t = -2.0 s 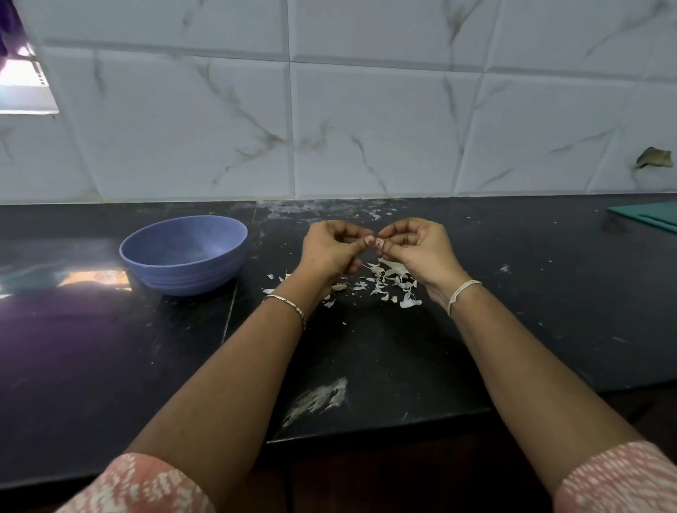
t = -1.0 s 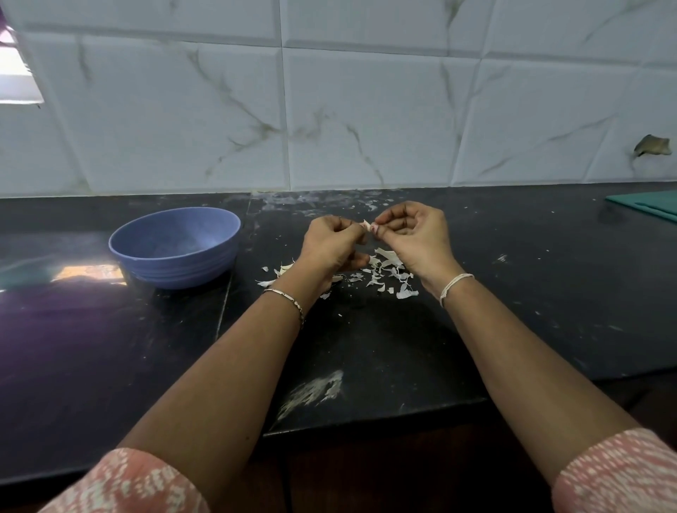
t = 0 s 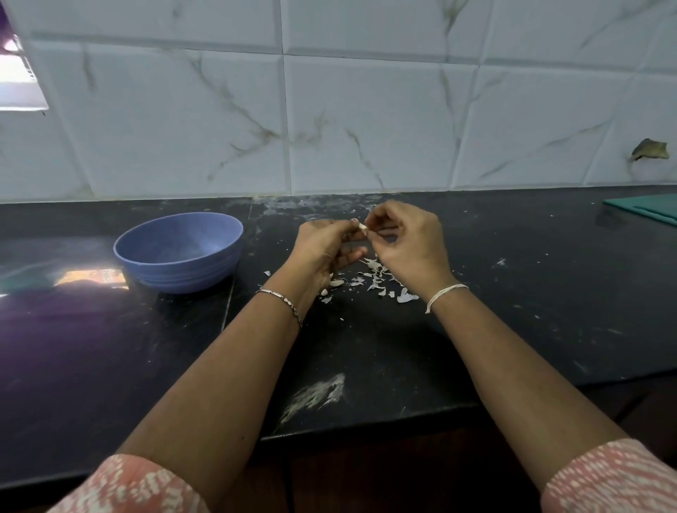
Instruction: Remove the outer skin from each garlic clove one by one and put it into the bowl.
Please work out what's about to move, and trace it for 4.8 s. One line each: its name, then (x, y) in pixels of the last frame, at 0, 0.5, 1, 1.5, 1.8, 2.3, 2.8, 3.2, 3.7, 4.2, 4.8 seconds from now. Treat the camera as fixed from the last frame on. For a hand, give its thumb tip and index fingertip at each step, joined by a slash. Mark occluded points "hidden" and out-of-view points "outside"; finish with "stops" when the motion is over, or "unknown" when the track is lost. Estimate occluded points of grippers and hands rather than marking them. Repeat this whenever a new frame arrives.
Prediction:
small garlic clove: hidden hidden hidden hidden (299, 239) (327, 266) (313, 246) (326, 242) (343, 237) (359, 231) (367, 235)
left hand: (360, 224)/(359, 230) (187, 233)/(181, 243) (255, 282)/(272, 276) (272, 263)/(276, 269) (304, 242)/(295, 252) (331, 262)/(331, 272) (314, 239)/(314, 253) (305, 231)/(305, 249) (312, 235)/(312, 234) (360, 233)/(358, 226) (365, 239)/(364, 232)
right hand: (367, 233)/(369, 223) (329, 272)/(321, 275) (290, 262)/(292, 263) (296, 268)/(298, 267) (302, 240)/(297, 234) (340, 227)/(341, 227) (361, 275)/(358, 264) (350, 297)/(353, 295) (352, 295)/(353, 291) (361, 229)/(363, 230) (363, 237)/(367, 239)

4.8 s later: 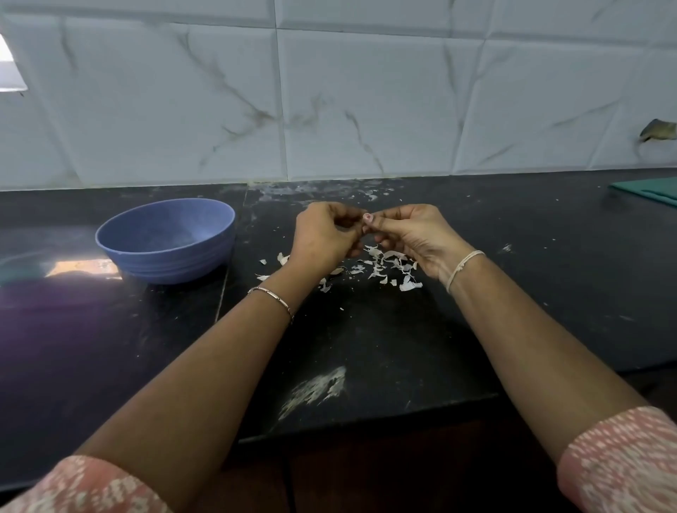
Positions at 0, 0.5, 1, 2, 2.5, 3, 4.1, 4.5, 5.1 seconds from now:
left hand: (365, 224)/(364, 216) (367, 224)/(363, 221) (366, 223)/(365, 219) (366, 223)/(364, 221) (370, 224)/(367, 212) (364, 216)/(375, 208) (367, 221)/(361, 216) stops
right hand: (363, 222)/(367, 224) (366, 223)/(366, 224) (367, 219)/(368, 221) (365, 217)/(366, 218) (367, 219)/(368, 219) (371, 219)/(371, 220) (373, 211)/(368, 211) (374, 205)/(371, 219) (376, 224)/(368, 221)

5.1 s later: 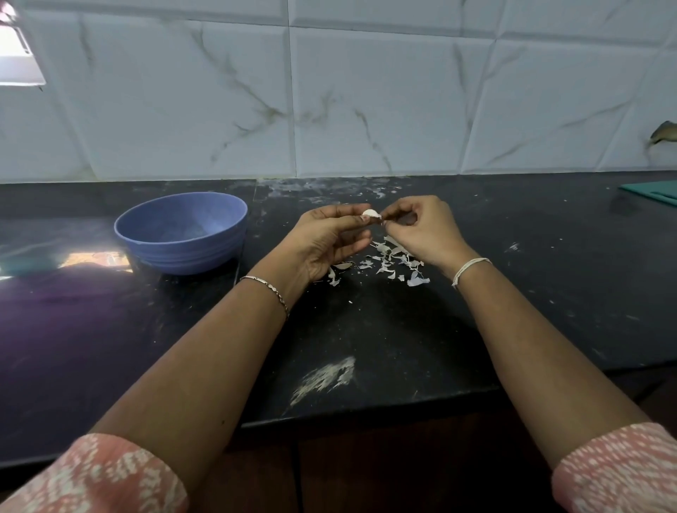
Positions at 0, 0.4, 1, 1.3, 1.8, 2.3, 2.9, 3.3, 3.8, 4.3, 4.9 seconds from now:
right hand: (385, 221)/(378, 217) (373, 226)/(379, 217) (373, 218)/(375, 219) (375, 215)/(377, 218) (372, 219)/(370, 218) (371, 221)/(372, 221) (374, 223)/(380, 224) (381, 217)/(388, 219) (381, 217)/(384, 209) (374, 220)/(373, 222) (384, 215)/(382, 217)

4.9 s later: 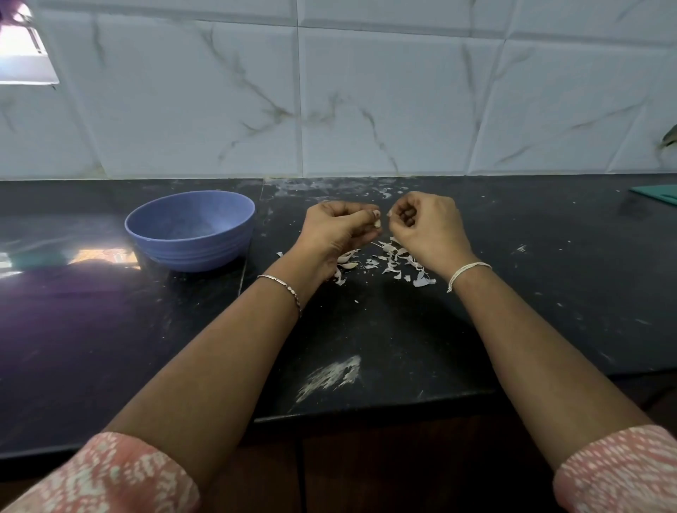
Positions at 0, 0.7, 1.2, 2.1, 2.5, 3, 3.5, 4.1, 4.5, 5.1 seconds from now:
right hand: (391, 215)/(388, 217) (387, 238)/(400, 234) (380, 219)/(380, 225) (382, 226)/(384, 229) (384, 220)/(385, 225) (385, 221)/(383, 224) (384, 218)/(382, 223) (384, 218)/(379, 222) (386, 220)/(384, 222) (387, 216)/(382, 215)

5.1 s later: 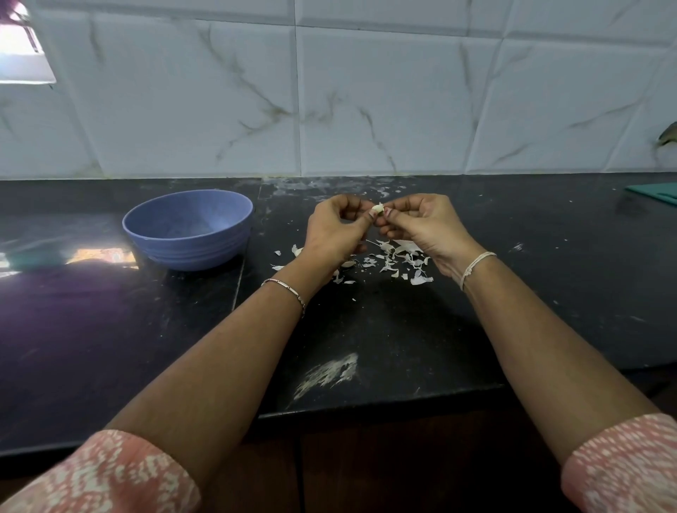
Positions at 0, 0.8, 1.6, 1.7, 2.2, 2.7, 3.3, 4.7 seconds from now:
left hand: (373, 211)/(372, 209) (378, 216)/(379, 215) (378, 213)/(378, 217) (374, 214)/(375, 216) (372, 223)/(375, 213) (382, 220)/(378, 217) (382, 221)/(381, 221) (374, 220)/(376, 219)
right hand: (384, 215)/(380, 214) (383, 214)/(385, 213) (382, 210)/(383, 212) (389, 206)/(391, 209) (391, 244)/(398, 239) (384, 214)/(380, 210) (387, 213)/(383, 216) (396, 208)/(393, 211)

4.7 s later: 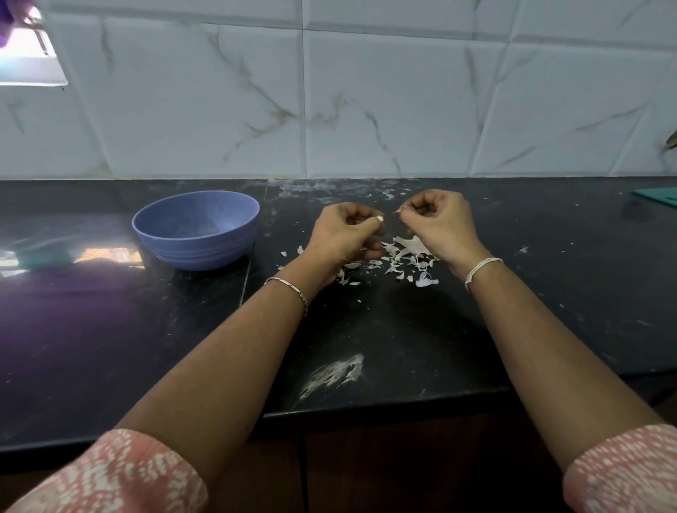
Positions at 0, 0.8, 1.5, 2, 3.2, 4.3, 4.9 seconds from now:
left hand: (380, 222)/(381, 221) (381, 218)/(383, 216) (377, 215)/(379, 218) (373, 211)/(375, 217) (384, 217)/(381, 216) (381, 214)/(377, 213) (382, 209)/(379, 210)
right hand: (401, 210)/(399, 213) (386, 221)/(387, 208) (385, 219)/(381, 211) (378, 220)/(382, 209) (381, 217)/(389, 209) stops

